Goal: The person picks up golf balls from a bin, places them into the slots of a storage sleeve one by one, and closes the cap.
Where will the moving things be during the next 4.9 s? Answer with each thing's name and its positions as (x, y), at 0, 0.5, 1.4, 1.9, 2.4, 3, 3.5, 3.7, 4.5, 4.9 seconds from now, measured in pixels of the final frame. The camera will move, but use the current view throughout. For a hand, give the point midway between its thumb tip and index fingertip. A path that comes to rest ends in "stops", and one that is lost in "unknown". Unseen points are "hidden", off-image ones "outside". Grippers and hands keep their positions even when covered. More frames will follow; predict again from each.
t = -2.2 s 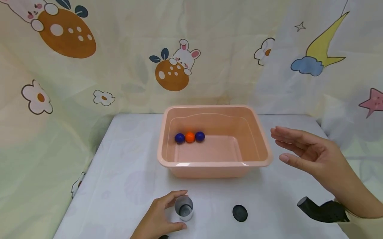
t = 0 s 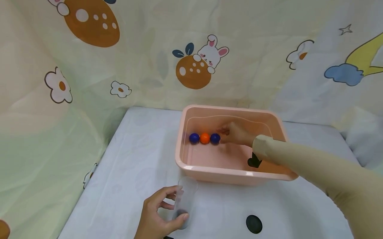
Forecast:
clear plastic storage sleeve: (185, 202) (186, 200) (190, 196) (193, 194) stops
blue golf ball: (215, 139) (215, 140) (217, 139) (219, 135) (209, 167) (207, 176) (189, 207) stops
left hand: (186, 202) (187, 200) (191, 195) (194, 193) (197, 193) (199, 196) (197, 196) stops
right hand: (216, 134) (212, 136) (216, 139) (221, 137) (211, 169) (208, 179) (210, 165) (212, 154) (219, 127) (216, 126)

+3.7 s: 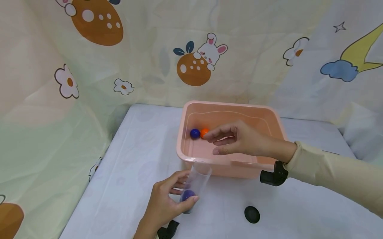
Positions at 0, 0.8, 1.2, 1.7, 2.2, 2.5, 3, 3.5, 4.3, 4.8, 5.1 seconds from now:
right hand: (211, 146) (218, 122) (216, 121) (210, 125) (206, 130) (204, 132) (205, 134) (205, 136) (204, 135) (205, 133) (205, 132)

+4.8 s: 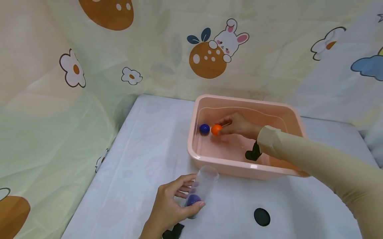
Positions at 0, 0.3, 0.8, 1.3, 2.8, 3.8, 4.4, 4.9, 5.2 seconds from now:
clear plastic storage sleeve: (202, 191) (202, 192) (204, 193) (206, 193) (211, 196) (211, 198) (210, 197) stops
blue golf ball: (194, 202) (194, 203) (196, 204) (197, 205) (203, 207) (201, 208) (199, 207) stops
orange golf ball: (217, 129) (217, 128) (219, 124) (223, 126) (228, 166) (210, 198) (208, 197) stops
left hand: (203, 191) (204, 191) (206, 192) (207, 192) (214, 194) (214, 195) (212, 195) stops
right hand: (217, 130) (217, 129) (220, 126) (225, 125) (230, 167) (229, 152) (227, 119) (220, 117) (215, 121)

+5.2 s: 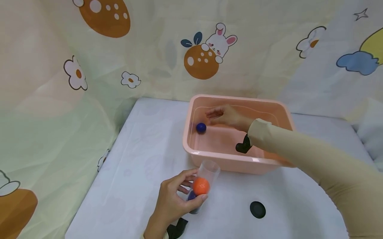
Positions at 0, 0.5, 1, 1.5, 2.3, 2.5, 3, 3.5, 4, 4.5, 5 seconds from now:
blue golf ball: (201, 127) (201, 127) (199, 127) (200, 129) (206, 129) (208, 129) (209, 127) (210, 125) (213, 125) (217, 129) (221, 136)
right hand: (209, 119) (204, 123) (201, 127) (197, 128) (205, 130) (208, 129) (209, 128) (210, 125) (213, 124) (217, 129) (221, 135)

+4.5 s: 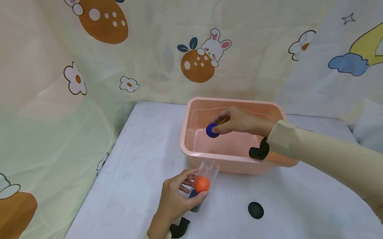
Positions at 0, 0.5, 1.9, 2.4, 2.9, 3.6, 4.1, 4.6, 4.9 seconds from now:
clear plastic storage sleeve: (203, 185) (204, 185) (207, 186) (212, 187) (220, 186) (228, 186) (229, 186) (231, 187) (232, 187)
blue golf ball: (194, 195) (195, 194) (199, 195) (205, 197) (214, 195) hidden hidden hidden hidden
orange golf ball: (202, 185) (203, 185) (206, 185) (211, 186) (218, 189) (226, 190) (227, 191) hidden hidden
blue golf ball: (213, 130) (216, 136) (215, 167) (217, 173) (223, 177) (230, 180) (231, 181) (234, 183) (234, 183)
black round cap: (256, 210) (256, 210) (256, 210) (256, 210) (256, 210) (256, 210) (256, 210) (257, 208) (257, 199)
left hand: (205, 182) (206, 182) (209, 184) (214, 185) (223, 185) (231, 188) (232, 189) (235, 189) (235, 189)
right hand: (213, 130) (217, 135) (217, 165) (223, 166) (241, 169) (258, 190) (256, 207) (260, 212) (259, 203)

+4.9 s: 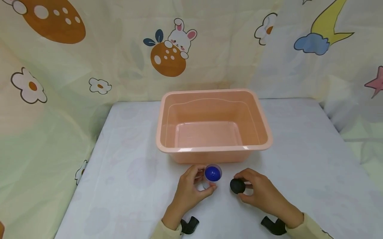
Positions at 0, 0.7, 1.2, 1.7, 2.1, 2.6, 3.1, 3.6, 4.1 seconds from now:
black round cap: (238, 186) (233, 174) (228, 172) (226, 170) (224, 170) (212, 175) (210, 175) (211, 175) (211, 172)
left hand: (214, 180) (213, 182) (212, 183) (212, 180) (212, 181) (210, 181) (209, 182) (208, 178) (213, 191)
right hand: (238, 189) (232, 177) (227, 175) (226, 173) (223, 173) (210, 178) (206, 179) (205, 178) (218, 183)

